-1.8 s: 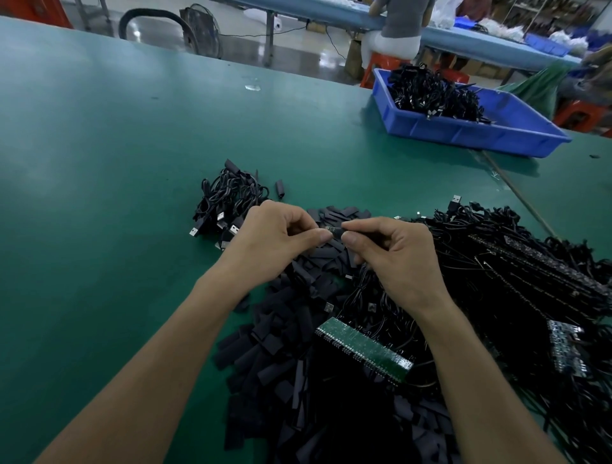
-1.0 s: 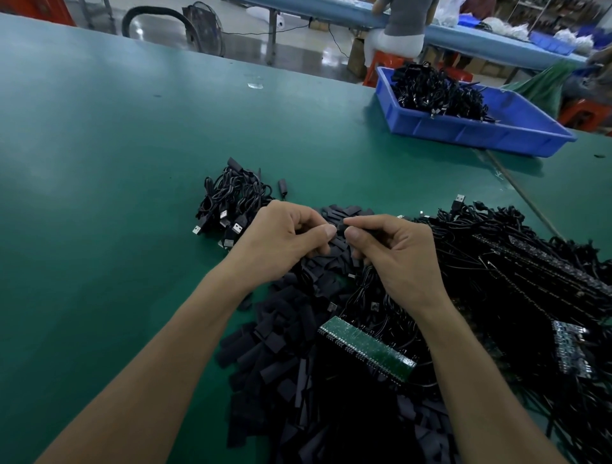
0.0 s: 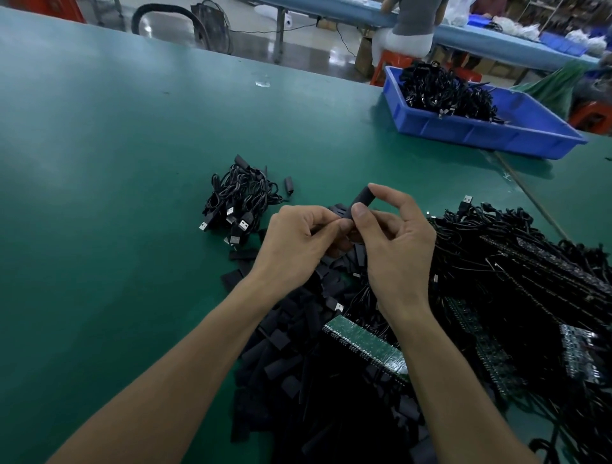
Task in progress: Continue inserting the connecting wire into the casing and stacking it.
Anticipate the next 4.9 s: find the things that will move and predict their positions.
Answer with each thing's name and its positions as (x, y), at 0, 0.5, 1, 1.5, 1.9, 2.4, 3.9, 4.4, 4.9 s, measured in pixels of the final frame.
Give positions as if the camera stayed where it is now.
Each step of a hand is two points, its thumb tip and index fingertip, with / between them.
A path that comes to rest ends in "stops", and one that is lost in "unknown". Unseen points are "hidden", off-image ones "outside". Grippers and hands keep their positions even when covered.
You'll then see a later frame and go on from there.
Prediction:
black USB cable with small circuit board: (348, 220) (323, 219) (252, 180) hidden hidden hidden hidden hidden hidden
black sleeve casing: (361, 201) (389, 181) hidden hidden hidden hidden hidden hidden hidden
green circuit board strip with cables: (370, 346) (370, 346) (367, 342) (372, 257) (372, 254) (438, 228) (367, 347) stops
black USB cable with small circuit board: hidden hidden hidden (357, 252) (360, 251) (305, 220) (343, 225) (345, 226) (330, 210)
black sleeve casing: hidden hidden hidden hidden hidden hidden (380, 228) (371, 226) (361, 245)
left hand: (347, 220)/(354, 230) (334, 213)/(324, 224) (255, 162)/(234, 167) (371, 266)/(361, 258) (370, 263)/(357, 265) (314, 182)/(320, 198) (332, 221)/(333, 225) (332, 220)/(333, 227) (317, 207)/(319, 214)
right hand: (356, 205)/(368, 187) (389, 203)/(410, 191) (347, 353)/(332, 308) (371, 266)/(364, 259) (365, 261)/(362, 266) (417, 233)/(426, 233) (362, 235)/(368, 216) (366, 228)/(369, 217) (358, 246)/(360, 238)

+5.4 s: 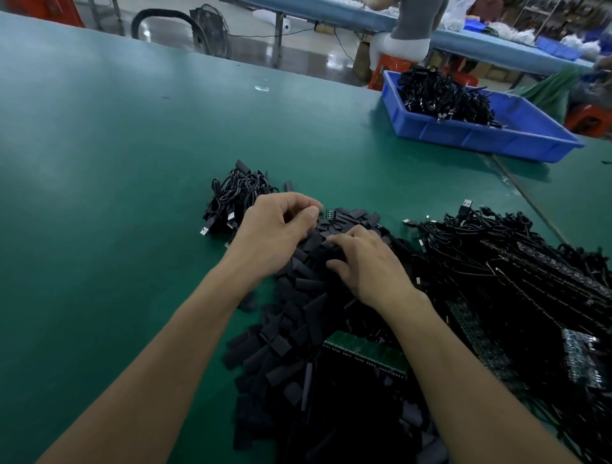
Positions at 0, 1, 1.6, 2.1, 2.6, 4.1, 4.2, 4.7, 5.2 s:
black USB cable with small circuit board: (328, 214) (338, 222) (343, 226) (340, 234) (343, 241) (340, 234) stops
black sleeve casing: hidden (372, 234) (379, 234) (373, 238) (368, 245) (369, 242) (369, 243) (367, 244) (356, 220)
left hand: (312, 207)/(322, 211) (323, 226)/(326, 219) (330, 228)/(333, 226) (329, 235)/(336, 232) (330, 238)/(336, 235) (335, 238)/(330, 238) (336, 240)/(330, 239) (337, 242)/(334, 237) (337, 235)/(323, 227)
right hand: (328, 257)/(326, 232) (355, 237)/(356, 215) (360, 230)/(360, 215) (355, 239)/(353, 217) (358, 246)/(353, 231) (351, 245)/(350, 221) (353, 242)/(350, 223) (349, 242)/(347, 221) (353, 225)/(368, 201)

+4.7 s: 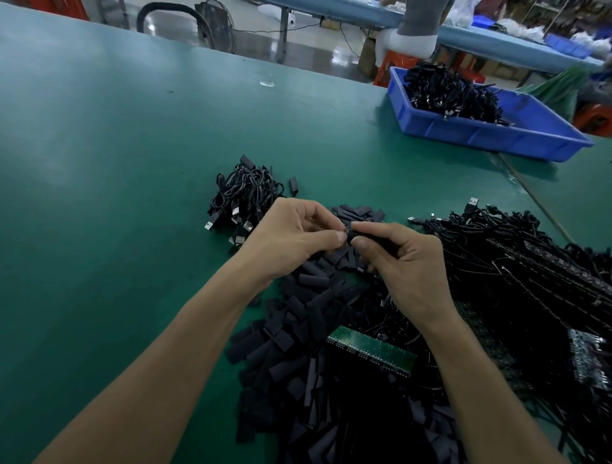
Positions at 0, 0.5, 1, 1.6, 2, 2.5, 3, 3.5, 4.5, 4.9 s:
green circuit board strip with cables: (373, 349) (373, 349) (373, 349) (373, 349) (361, 307) (387, 255) (397, 259) (380, 304) (358, 330) (358, 330)
black USB cable with small circuit board: (346, 234) (343, 231) (349, 232) (272, 158) (262, 177) hidden hidden hidden hidden hidden
black sleeve casing: (373, 241) (363, 217) (375, 217) hidden hidden hidden hidden hidden hidden hidden
black USB cable with small circuit board: hidden hidden hidden hidden hidden (375, 254) (379, 263) (292, 229) (339, 215) (341, 216)
black sleeve casing: hidden hidden hidden hidden hidden hidden hidden hidden (389, 231) (368, 266)
left hand: (343, 239)/(340, 234) (343, 232)/(329, 224) (362, 242)/(341, 223) (279, 164)/(273, 171) (273, 177)/(259, 168) (387, 262)/(373, 261) (387, 256)/(386, 264) (304, 143)/(326, 150) (329, 221)/(329, 217) (326, 222)/(330, 213)
right hand: (356, 239)/(353, 218) (359, 222)/(375, 197) (374, 215)/(392, 206) (335, 310)/(333, 283) (356, 307)/(348, 300) (387, 267)/(385, 255) (394, 266)/(392, 260) (364, 295)/(369, 290) (404, 217)/(398, 216) (361, 266)/(355, 259)

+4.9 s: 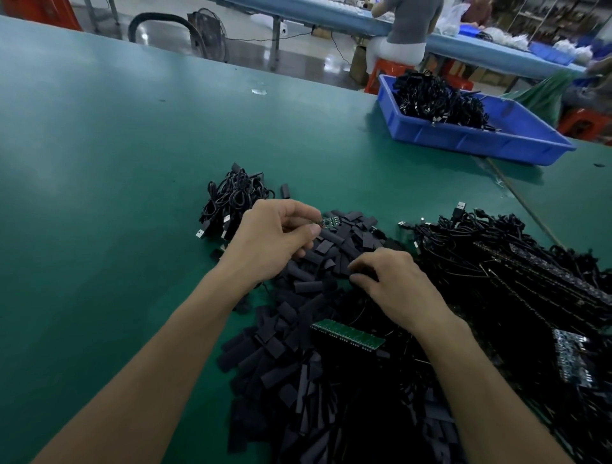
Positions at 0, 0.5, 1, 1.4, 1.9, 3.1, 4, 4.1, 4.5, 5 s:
green circuit board strip with cables: (348, 334) (348, 334) (348, 334) (348, 334) (348, 334) (348, 334) (348, 334) (348, 334) (348, 334) (350, 302)
black USB cable with small circuit board: (330, 222) (334, 230) (342, 233) (346, 233) (341, 244) (339, 243) (343, 241) (333, 254) (271, 168) (248, 182)
black sleeve casing: (359, 271) (366, 241) (372, 235) (373, 236) (363, 246) (358, 236) (384, 214) (400, 212) hidden hidden
left hand: (316, 227)/(319, 219) (320, 234)/(325, 229) (326, 237)/(333, 233) (332, 236)/(338, 235) (336, 248)/(339, 237) (340, 243)/(337, 257) (360, 250)/(350, 244) (351, 268)/(340, 255) (279, 170)/(271, 192) (252, 188)/(238, 165)
right hand: (352, 271)/(346, 264) (353, 245)/(356, 231) (366, 233)/(369, 227) (363, 234)/(369, 224) (350, 254)/(350, 234) (360, 234)/(375, 212) (373, 215)/(396, 205) (390, 211)/(412, 205) (342, 267)/(340, 254) (344, 308)/(338, 302)

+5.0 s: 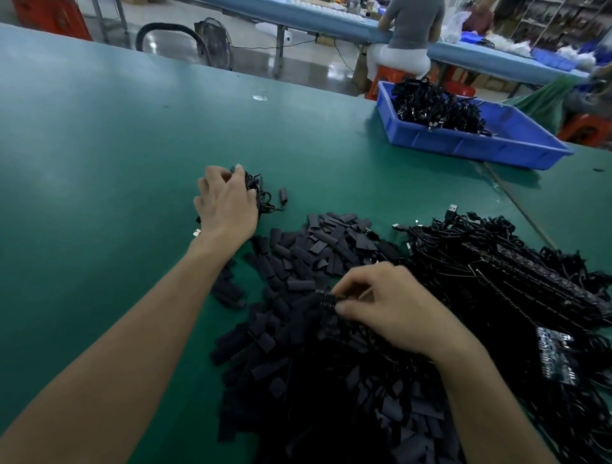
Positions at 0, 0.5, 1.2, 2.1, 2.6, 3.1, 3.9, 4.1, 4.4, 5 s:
green circuit board strip with cables: (339, 298) (383, 262) (395, 256) (332, 334) stops
black USB cable with small circuit board: hidden (358, 252) (348, 261) (307, 192) (303, 192) (302, 190) (315, 222) (320, 224) (327, 226) (330, 229)
black sleeve casing: hidden hidden hidden hidden hidden hidden (352, 230) (361, 234) (366, 233) (361, 233)
left hand: (249, 190)/(236, 167) (361, 258)/(350, 259) (351, 231)/(354, 249) (298, 201)/(299, 197) (294, 202)/(291, 200) (292, 199)/(290, 200) (304, 225)/(303, 221) (307, 227)/(308, 223) (315, 230)/(316, 229) (319, 231)/(320, 232)
right hand: (334, 304)/(328, 298) (365, 263)/(365, 257) (389, 251)/(391, 245) (331, 262)/(343, 240) (322, 244)/(314, 233) (300, 257)/(305, 243) (339, 232)/(337, 219) (344, 233)/(346, 218) (350, 228)/(352, 217) (344, 233)/(346, 219)

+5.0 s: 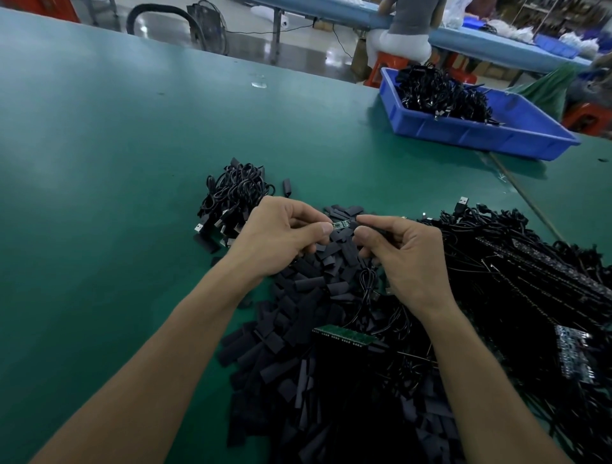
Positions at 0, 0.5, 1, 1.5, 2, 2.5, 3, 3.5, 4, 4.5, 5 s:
black USB cable with small circuit board: (339, 225) (341, 223) (341, 227) (339, 238) (340, 237) (338, 238) (341, 237) (343, 243) (343, 236) (340, 238) (338, 245)
black sleeve casing: (373, 230) (371, 228) (371, 230) (364, 242) (365, 241) (366, 240) (370, 240) (371, 246) (375, 244) (370, 244) (366, 248)
left hand: (328, 227)/(329, 228) (328, 225)/(328, 228) (329, 231)/(332, 231) (338, 244)/(330, 235) (341, 239)/(332, 252) (332, 242)/(331, 251) (339, 237)/(335, 251) (339, 244)/(335, 255) (334, 237)/(324, 250) (339, 237)/(331, 251) (336, 247)/(332, 258)
right hand: (355, 229)/(358, 214) (354, 231)/(358, 211) (354, 234)/(359, 215) (353, 247)/(347, 230) (351, 247)/(347, 227) (352, 245)/(349, 227) (350, 249)/(350, 224) (349, 249)/(350, 231) (353, 246)/(355, 225) (352, 240)/(351, 228) (345, 243)/(342, 233)

